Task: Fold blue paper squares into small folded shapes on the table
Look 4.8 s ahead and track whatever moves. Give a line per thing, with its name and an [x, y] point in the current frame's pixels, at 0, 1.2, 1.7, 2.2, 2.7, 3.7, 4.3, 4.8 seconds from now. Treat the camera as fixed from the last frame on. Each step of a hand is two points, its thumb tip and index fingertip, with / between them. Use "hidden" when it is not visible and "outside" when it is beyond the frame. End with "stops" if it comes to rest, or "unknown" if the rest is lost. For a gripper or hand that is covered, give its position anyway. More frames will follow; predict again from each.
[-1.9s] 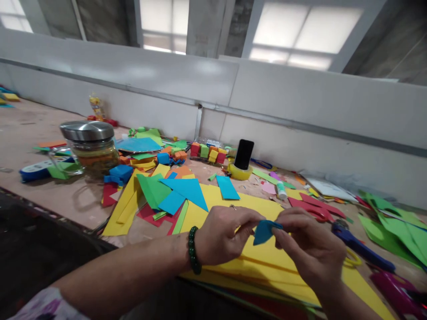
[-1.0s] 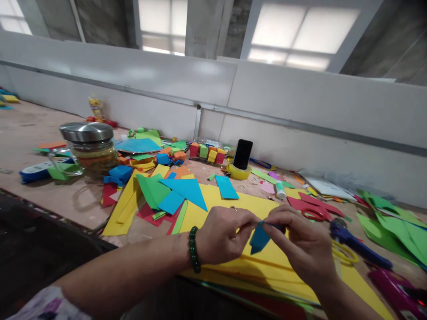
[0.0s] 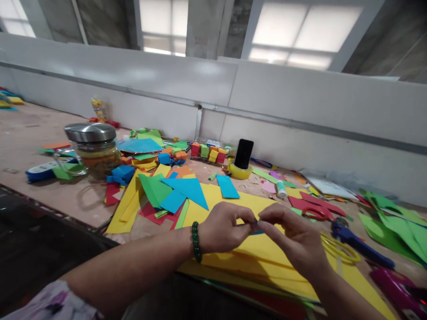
small folded blue paper: [257, 231] [247, 224] [246, 230] [247, 235] [250, 234] [248, 200] [244, 204] [245, 209]
left hand: [260, 226]/[258, 231] [256, 214]/[253, 214] [250, 224]/[252, 228] [248, 229]/[252, 232] [244, 229]/[249, 236] [262, 206]/[264, 190] [257, 202]/[258, 195] [261, 211]/[255, 207]
right hand: [261, 222]/[263, 224] [262, 224]/[263, 227] [258, 226]/[260, 230] [258, 230]/[259, 234] [258, 229]/[260, 234] [262, 209]/[265, 214] [254, 213]/[257, 217] [252, 219]/[252, 220]

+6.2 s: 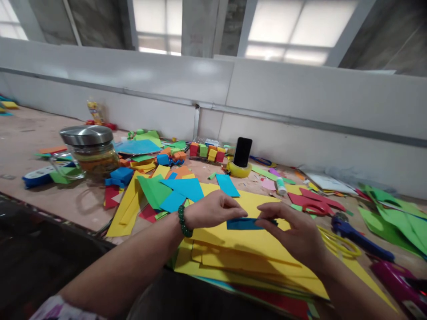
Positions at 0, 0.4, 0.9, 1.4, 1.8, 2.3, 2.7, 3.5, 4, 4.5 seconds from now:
small folded blue paper: [245, 224] [248, 239] [254, 229] [257, 232] [259, 228] [264, 214] [261, 203] [262, 217] [262, 223] [261, 223]
left hand: [248, 214]/[243, 225] [262, 227]/[252, 241] [260, 219]/[253, 233] [248, 224]/[253, 229] [259, 219]/[257, 238] [249, 210]/[257, 214] [270, 210]/[274, 203] [265, 217]/[266, 229] [264, 220]/[267, 233] [270, 229]/[266, 236]
right hand: [259, 219]/[259, 210] [257, 225]/[257, 211] [263, 217]/[263, 210] [264, 216]/[265, 214] [268, 215]/[270, 214] [280, 203]/[286, 200] [274, 205]/[282, 204] [272, 223]/[280, 222] [272, 224]/[272, 224] [276, 228]/[275, 230]

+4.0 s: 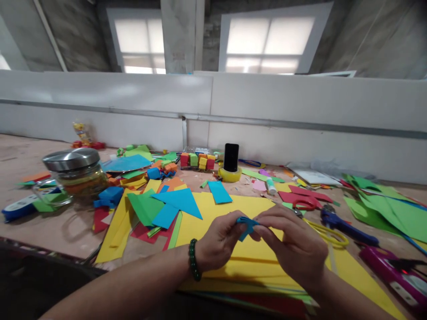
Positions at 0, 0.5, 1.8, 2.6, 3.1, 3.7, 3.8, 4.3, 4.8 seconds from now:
small folded blue paper: [248, 226] [246, 226] [244, 225] [246, 229] [253, 242] [249, 236] stops
left hand: [248, 223]/[253, 235] [255, 230]/[254, 238] [262, 238]/[257, 244] [265, 250]/[251, 242] [256, 242]/[258, 255] [252, 228]/[253, 252] [249, 224]/[251, 246] [249, 228]/[254, 248] [256, 236]/[249, 226]
right hand: [256, 226]/[255, 226] [260, 229]/[257, 231] [262, 223]/[258, 226] [261, 226]/[254, 216] [254, 227]/[247, 230] [257, 225]/[256, 224] [257, 231]/[263, 224] [254, 228]/[255, 228] [259, 226]/[258, 231]

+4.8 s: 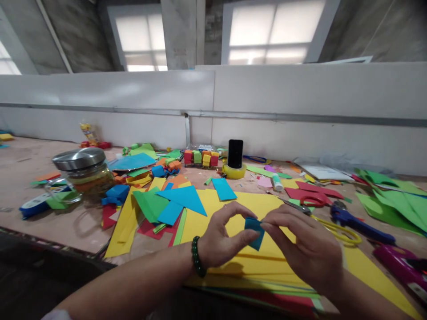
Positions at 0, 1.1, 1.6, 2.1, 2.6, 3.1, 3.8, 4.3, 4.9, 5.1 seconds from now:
small folded blue paper: [254, 231] [249, 223] [250, 228] [252, 233] [251, 230] [252, 227] [244, 231] [246, 222] [240, 228] [240, 228]
left hand: [262, 234]/[255, 223] [260, 249]/[257, 204] [246, 228]/[261, 227] [256, 222]/[266, 234] [250, 219]/[249, 237] [252, 223]/[252, 235] [253, 217]/[245, 226] [248, 245]/[248, 241] [236, 282]/[240, 250] [233, 278]/[243, 252]
right hand: [265, 223]/[265, 228] [256, 222]/[257, 218] [263, 214]/[260, 215] [258, 213]/[261, 229] [254, 216]/[256, 225] [254, 218]/[252, 219] [253, 212]/[266, 223] [252, 223]/[258, 232] [252, 225]/[260, 227] [251, 225]/[260, 228]

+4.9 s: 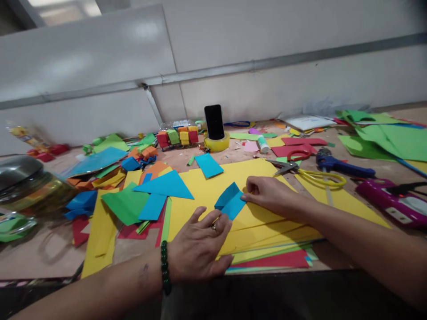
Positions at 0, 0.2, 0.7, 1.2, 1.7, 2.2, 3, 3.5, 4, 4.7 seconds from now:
left hand: [233, 257]/[233, 225] [229, 254]/[235, 226] [226, 252]/[228, 229] [226, 249]/[230, 225] [249, 250]/[242, 216] [262, 263]/[239, 221] [260, 265]/[244, 213] [248, 281]/[238, 223] [256, 285]/[233, 228] [231, 217]/[227, 215]
right hand: [242, 195]/[251, 194] [242, 195]/[251, 195] [243, 195]/[251, 197] [243, 196]/[250, 197] [243, 195]/[252, 197] [242, 201]/[252, 199] [244, 200]/[253, 197] [250, 198]/[242, 201] [251, 209]/[244, 214] [250, 202]/[236, 201]

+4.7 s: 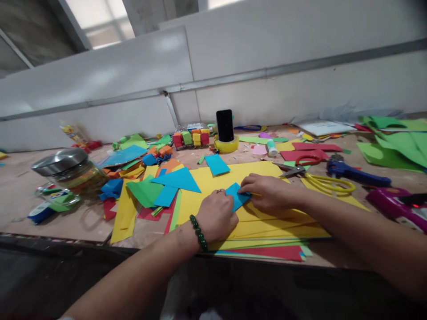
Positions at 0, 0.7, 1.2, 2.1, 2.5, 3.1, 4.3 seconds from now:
small folded blue paper: [237, 196] [232, 196] [233, 199] [246, 187] [243, 199] [251, 194] [252, 200]
left hand: [233, 211]/[230, 209] [222, 198]/[226, 190] [228, 204]/[226, 192] [248, 196]/[240, 186] [250, 192]/[241, 194] [246, 193]/[251, 194] [247, 208]/[241, 195]
right hand: [253, 199]/[240, 198] [241, 190]/[240, 183] [245, 193]/[241, 189] [252, 184]/[249, 190] [252, 186]/[251, 195] [250, 200]/[251, 193] [257, 206]/[249, 194]

